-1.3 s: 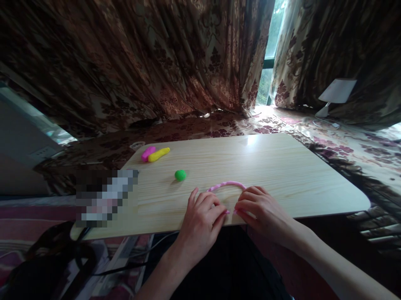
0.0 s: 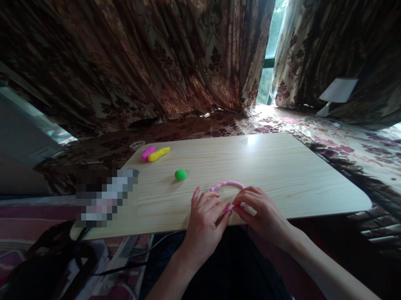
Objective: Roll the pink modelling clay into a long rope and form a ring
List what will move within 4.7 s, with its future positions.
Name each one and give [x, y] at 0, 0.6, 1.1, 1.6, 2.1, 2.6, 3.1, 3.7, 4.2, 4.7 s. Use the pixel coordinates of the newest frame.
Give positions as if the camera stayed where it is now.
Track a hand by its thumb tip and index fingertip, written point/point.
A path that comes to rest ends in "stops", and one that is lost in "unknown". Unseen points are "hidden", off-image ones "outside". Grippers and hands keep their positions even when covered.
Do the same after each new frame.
light pink clay ring: [227, 196] [228, 195] [228, 197] [228, 197] [224, 200] [224, 200] [224, 200] [221, 191] [215, 218] [219, 229]
left hand: [231, 210]/[235, 208] [233, 216]/[236, 206] [227, 216]/[234, 215] [232, 215]/[237, 216] [223, 220]/[230, 217] [228, 218]/[232, 220] [227, 219]/[232, 219] [205, 200]/[208, 191] [200, 201]/[207, 194] [195, 207]/[205, 216]
right hand: [236, 208]/[234, 209] [244, 209]/[237, 205] [240, 215]/[234, 216] [239, 216]/[235, 216] [245, 217]/[233, 215] [238, 217]/[235, 219] [236, 217]/[236, 222] [232, 200]/[228, 200] [227, 233]/[219, 231] [226, 206]/[221, 204]

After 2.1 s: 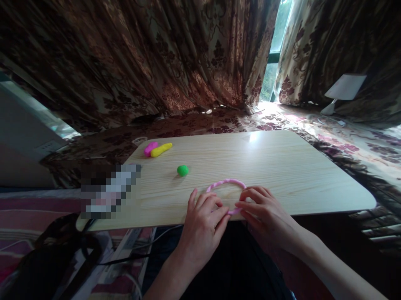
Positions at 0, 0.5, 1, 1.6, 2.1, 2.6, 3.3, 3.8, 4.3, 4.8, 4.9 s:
light pink clay ring: [227, 196] [227, 196] [226, 196] [223, 187] [218, 213] [221, 223] [225, 223] [226, 225] [223, 220] [225, 222] [225, 224]
left hand: [225, 216]/[232, 213] [230, 214]/[234, 216] [229, 215]/[234, 215] [208, 195]/[211, 186] [203, 196]/[210, 189] [198, 202]/[208, 210] [211, 204]/[221, 223] [206, 205]/[221, 217] [213, 210]/[223, 213] [220, 217]/[226, 210] [220, 217]/[226, 213]
right hand: [247, 213]/[236, 210] [240, 213]/[237, 215] [239, 213]/[238, 218] [235, 196]/[231, 196] [230, 228]/[222, 225] [229, 201]/[223, 200] [231, 200]/[222, 201] [235, 205]/[223, 201] [232, 209]/[225, 212] [229, 212]/[226, 213] [228, 212]/[226, 213]

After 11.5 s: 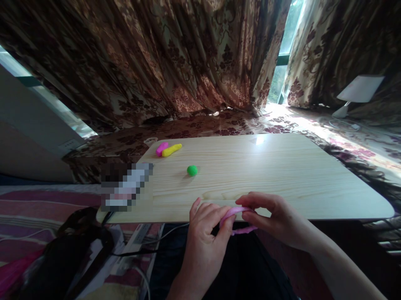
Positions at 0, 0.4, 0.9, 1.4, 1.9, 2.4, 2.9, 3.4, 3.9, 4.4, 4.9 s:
left hand: [233, 218]/[238, 216] [229, 215]/[235, 211] [233, 218]/[237, 212] [231, 217]/[236, 215] [229, 216]/[236, 207] [232, 215]/[238, 208] [231, 217]/[238, 219] [235, 220]/[241, 223] [238, 226]/[240, 227] [238, 226]/[244, 227] [232, 223]/[236, 210]
right hand: [247, 213]/[239, 210] [245, 215]/[239, 205] [245, 212]/[236, 207] [245, 212]/[240, 213] [243, 214]/[235, 210] [246, 213]/[240, 211] [244, 212]/[241, 217] [247, 215]/[242, 216] [246, 219]/[243, 222] [246, 221]/[245, 227] [248, 217]/[244, 221]

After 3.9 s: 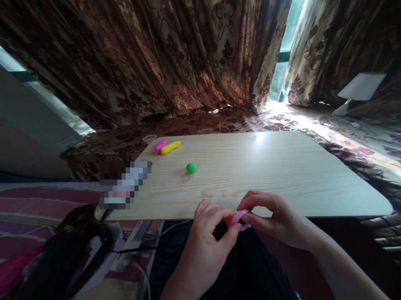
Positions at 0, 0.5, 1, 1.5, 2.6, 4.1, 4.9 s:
light pink clay ring: [241, 219] [239, 223] [240, 220] [239, 222] [236, 195] [231, 166] [231, 167]
left hand: [237, 224]/[238, 224] [237, 223]/[242, 224] [231, 220]/[235, 208] [235, 219]/[239, 219] [229, 171]/[233, 174] [229, 154]/[233, 153] [228, 153]/[230, 158]
right hand: [245, 216]/[241, 219] [245, 218]/[244, 224] [247, 214]/[243, 218] [246, 214]/[244, 215] [240, 177]/[233, 178] [237, 158]/[235, 156] [237, 157]/[234, 157]

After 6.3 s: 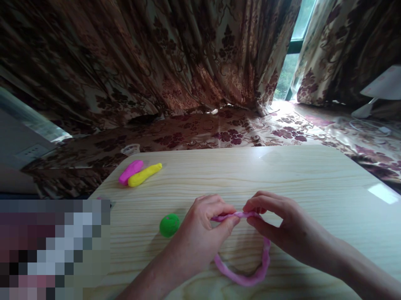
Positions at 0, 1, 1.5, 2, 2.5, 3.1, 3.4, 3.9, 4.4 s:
light pink clay ring: [241, 248] [243, 246] [243, 245] [244, 245] [241, 242] [240, 243] [242, 237] [246, 247] [247, 247]
left hand: [238, 216]/[242, 222] [235, 217]/[241, 220] [237, 214]/[243, 216] [238, 215]/[245, 217] [234, 210]/[239, 213] [238, 209]/[241, 203] [233, 225]/[235, 217] [242, 218]/[248, 213] [242, 216]/[246, 223]
right hand: [255, 218]/[247, 219] [253, 218]/[245, 216] [252, 220]/[243, 209] [251, 220]/[244, 217] [254, 216]/[248, 208] [253, 220]/[244, 215] [257, 214]/[253, 214] [252, 221]/[250, 223] [253, 224]/[244, 223]

